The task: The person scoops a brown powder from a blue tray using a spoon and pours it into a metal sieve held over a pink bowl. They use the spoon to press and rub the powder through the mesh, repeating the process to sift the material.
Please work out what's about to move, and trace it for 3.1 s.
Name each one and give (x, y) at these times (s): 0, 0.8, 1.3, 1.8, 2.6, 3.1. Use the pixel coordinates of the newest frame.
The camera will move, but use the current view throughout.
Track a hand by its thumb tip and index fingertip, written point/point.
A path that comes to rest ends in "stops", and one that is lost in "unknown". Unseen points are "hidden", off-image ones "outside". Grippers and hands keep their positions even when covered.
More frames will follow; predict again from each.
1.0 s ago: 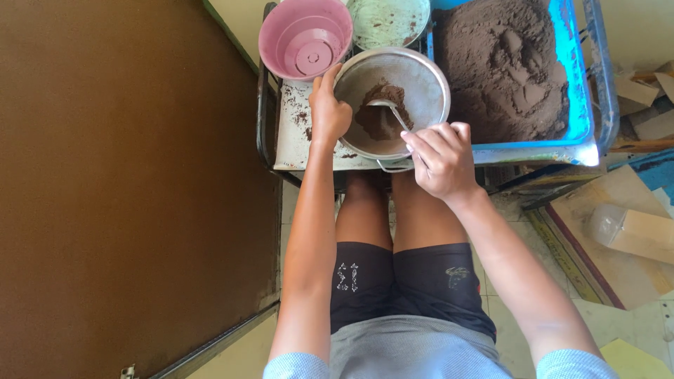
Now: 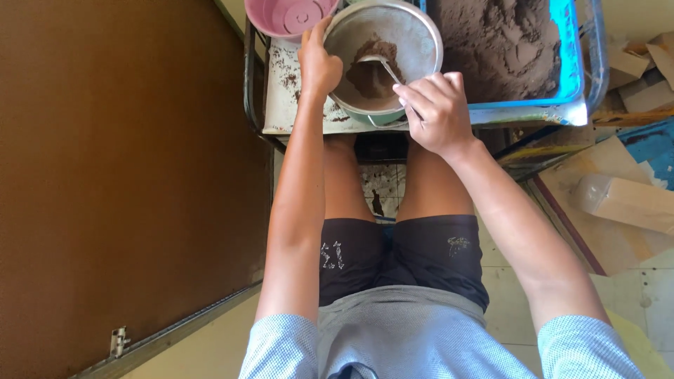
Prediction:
metal spoon: (390, 72) (389, 77) (389, 72) (387, 73) (399, 29) (393, 72)
right hand: (404, 94)/(396, 93) (403, 95)/(395, 95) (405, 95)/(394, 94) (406, 95)/(395, 94) (412, 49)/(407, 43) (408, 101)/(404, 95)

